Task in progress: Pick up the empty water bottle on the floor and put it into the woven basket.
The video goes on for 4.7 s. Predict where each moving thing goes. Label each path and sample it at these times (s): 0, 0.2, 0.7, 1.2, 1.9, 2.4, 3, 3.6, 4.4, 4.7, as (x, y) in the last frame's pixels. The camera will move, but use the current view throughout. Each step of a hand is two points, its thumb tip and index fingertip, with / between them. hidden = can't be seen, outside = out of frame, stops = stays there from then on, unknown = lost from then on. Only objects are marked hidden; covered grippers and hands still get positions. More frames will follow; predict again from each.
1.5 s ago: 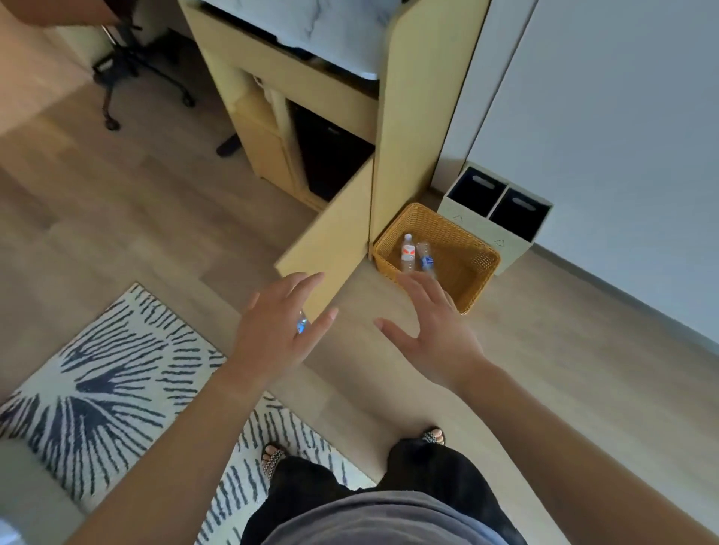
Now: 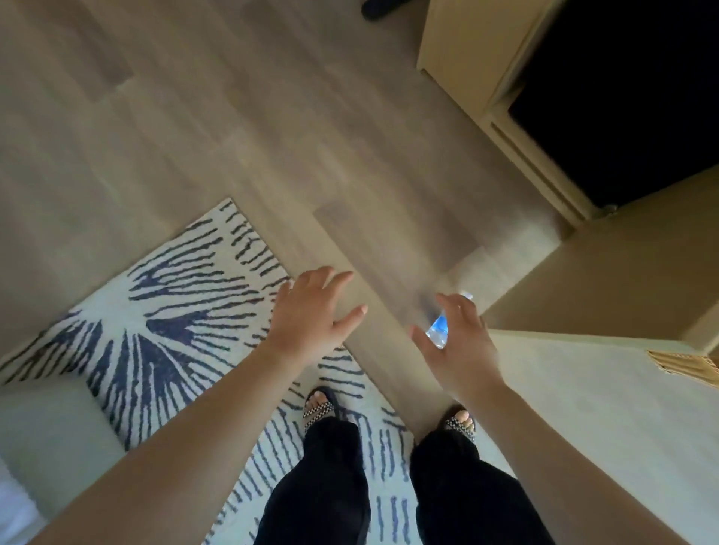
clear water bottle with light blue label: (442, 328) (442, 328) (442, 328) (433, 322) (415, 312) (610, 289) hidden hidden hidden hidden
left hand: (365, 303)/(347, 269) (381, 295)/(371, 272) (386, 310)/(385, 292) (385, 312)/(386, 293) (363, 306)/(351, 279) (460, 216)/(423, 121) unknown
right hand: (412, 324)/(438, 290) (416, 309)/(437, 292) (428, 315)/(449, 301) (422, 317)/(450, 303) (403, 305)/(426, 275) (646, 258)/outside unknown

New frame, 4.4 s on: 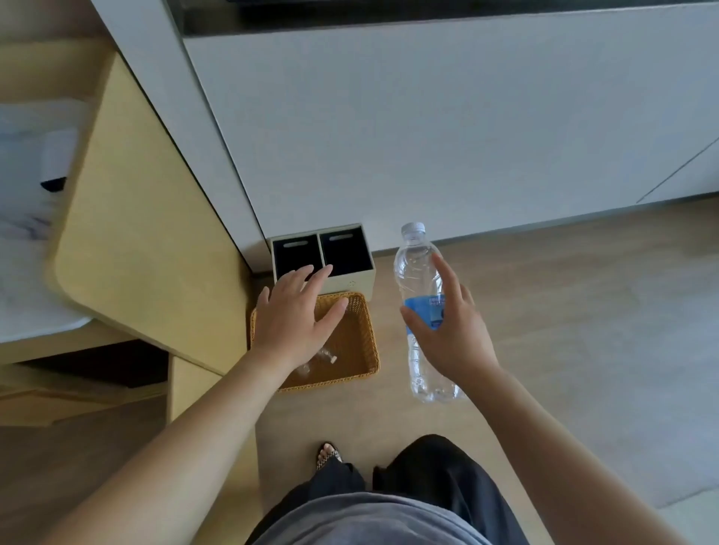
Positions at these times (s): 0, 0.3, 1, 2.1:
clear water bottle with light blue label: (425, 314) (406, 247) (363, 261) (325, 336)
left hand: (343, 297)/(329, 265) (340, 247)/(318, 231) (325, 281)/(304, 287) (296, 362)/(286, 364)
right hand: (404, 304)/(436, 249) (388, 244)/(403, 195) (352, 268)/(343, 236) (320, 340)/(315, 319)

